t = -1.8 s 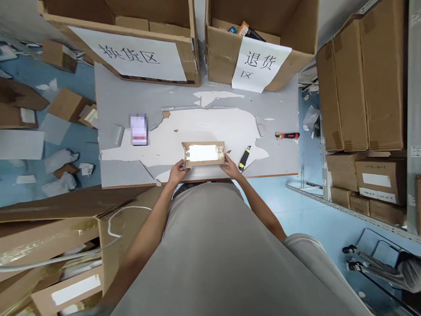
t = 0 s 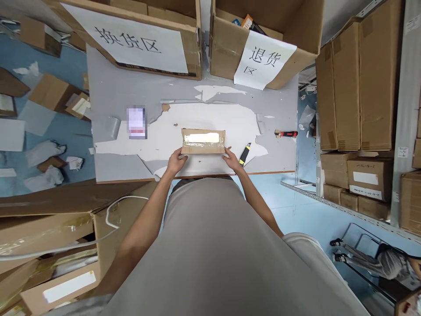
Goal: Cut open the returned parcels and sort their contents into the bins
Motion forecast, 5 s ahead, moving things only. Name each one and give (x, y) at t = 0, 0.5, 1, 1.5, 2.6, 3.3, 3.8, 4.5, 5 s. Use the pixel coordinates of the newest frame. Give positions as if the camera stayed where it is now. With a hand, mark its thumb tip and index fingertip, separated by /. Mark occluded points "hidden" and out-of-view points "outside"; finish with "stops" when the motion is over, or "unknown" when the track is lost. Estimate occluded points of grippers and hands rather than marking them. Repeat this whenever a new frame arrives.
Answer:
small taped cardboard parcel: (203, 141) (201, 152) (212, 150) (211, 150) (206, 153) (207, 151) stops
yellow and black utility knife: (245, 154) (245, 154) (245, 154) (245, 154) (245, 154) (245, 153) (234, 146) (187, 151) (210, 152)
left hand: (187, 156)/(186, 147) (185, 153)/(184, 152) (200, 160)/(198, 153) (199, 163)/(199, 155) (192, 161)/(186, 150) (184, 161)/(186, 155) (192, 153)/(192, 148) stops
right hand: (220, 154)/(220, 145) (219, 154)/(219, 152) (228, 155)/(229, 153) (227, 157)/(232, 150) (222, 158)/(223, 152) (243, 155)/(249, 153) (237, 146)/(234, 143) (201, 153)/(200, 151) unknown

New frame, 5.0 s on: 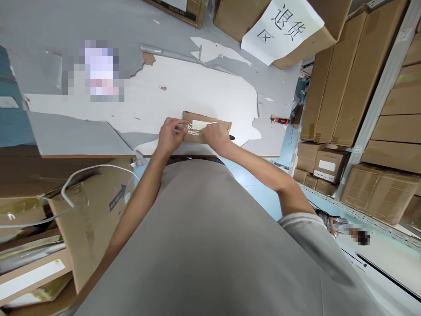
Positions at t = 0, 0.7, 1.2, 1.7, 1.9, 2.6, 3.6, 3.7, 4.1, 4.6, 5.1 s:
small taped cardboard parcel: (205, 127) (201, 129) (187, 127) (210, 127) (214, 129) (216, 129) (217, 131) (218, 131) (216, 131) (214, 124) (217, 130)
yellow and black utility knife: (215, 133) (233, 136) (226, 137) (234, 132) (235, 134) (208, 138) (208, 137) (209, 136) (210, 146) (235, 152) (240, 143)
left hand: (187, 130)/(188, 123) (183, 130)/(181, 123) (164, 123)/(154, 122) unknown

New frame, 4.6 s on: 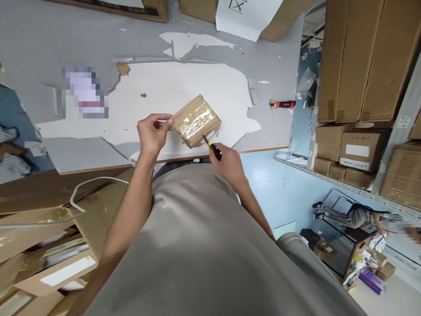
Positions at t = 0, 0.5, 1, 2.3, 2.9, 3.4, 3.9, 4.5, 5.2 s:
small taped cardboard parcel: (195, 122) (197, 128) (197, 129) (205, 134) (203, 133) (174, 136) (189, 134) (191, 130) (192, 130)
yellow and black utility knife: (214, 150) (225, 139) (222, 135) (226, 142) (225, 146) (219, 140) (218, 140) (186, 137) (183, 137)
left hand: (174, 120)/(173, 119) (211, 132)/(214, 125) (214, 137)/(219, 124) (218, 137)/(223, 133) (218, 135)/(218, 131) (167, 143)/(164, 134) (170, 138)/(170, 134) (176, 140)/(173, 129) (175, 140)/(172, 129)
right hand: (212, 149)/(210, 147) (224, 140)/(221, 137) (222, 136)/(220, 130) (226, 144)/(224, 145) (225, 149)/(223, 150) (217, 133)/(214, 136) (216, 131)/(216, 140) (185, 139)/(184, 135) (190, 138)/(185, 136)

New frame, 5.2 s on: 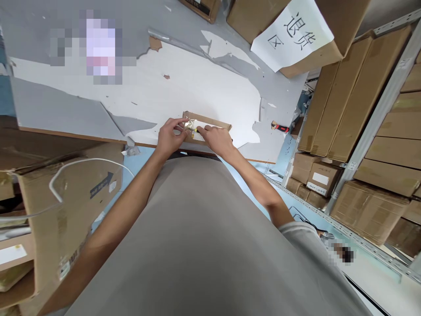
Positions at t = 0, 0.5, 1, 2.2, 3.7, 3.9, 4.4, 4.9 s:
small taped cardboard parcel: (207, 127) (206, 130) (205, 131) (195, 127) (171, 132) (172, 132) (170, 132) (168, 133)
yellow and black utility knife: (199, 131) (203, 132) hidden (224, 139) (211, 143) (203, 144) (202, 143) (199, 139)
left hand: (188, 131)/(188, 120) (188, 131)/(186, 120) (187, 130)/(184, 120) (171, 124)/(164, 117) (196, 123)/(194, 122) (197, 125)/(194, 124) (200, 124)/(192, 125) (199, 122)/(191, 128)

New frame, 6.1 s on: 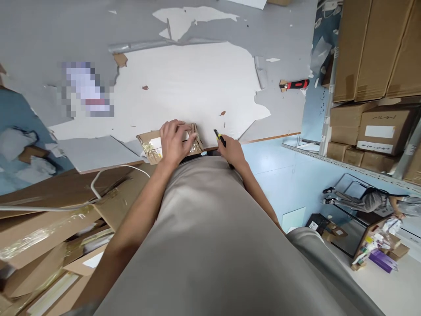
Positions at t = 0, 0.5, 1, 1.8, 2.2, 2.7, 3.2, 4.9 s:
small taped cardboard parcel: (170, 142) (198, 131) (206, 122) (212, 113) (212, 115) (213, 118) (213, 121) (185, 118)
yellow and black utility knife: (222, 140) (233, 129) (238, 124) (239, 126) (234, 123) (233, 127) hidden (247, 124)
left hand: (197, 133)/(192, 131) (195, 135)/(191, 135) (192, 128)/(177, 118) (228, 126)/(224, 107) (228, 128)/(226, 109) (226, 131)/(227, 113) (225, 132)/(226, 112) unknown
right hand: (217, 140)/(215, 142) (225, 128)/(221, 129) (229, 121)/(224, 119) (232, 127)/(228, 124) (228, 127)/(227, 123) (227, 131)/(224, 132) unknown

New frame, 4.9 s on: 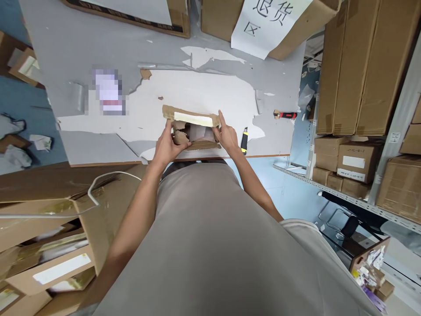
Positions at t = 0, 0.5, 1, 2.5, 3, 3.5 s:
small taped cardboard parcel: (192, 128) (192, 122) (191, 125) hidden (185, 138) (185, 138)
orange picture booklet: hidden hidden hidden (184, 112) (197, 124) (202, 121)
right hand: (212, 124)/(217, 114) (217, 110)/(216, 119) (214, 114)/(213, 120) (232, 127)/(233, 122) (203, 129)/(205, 128) (220, 131)/(218, 129)

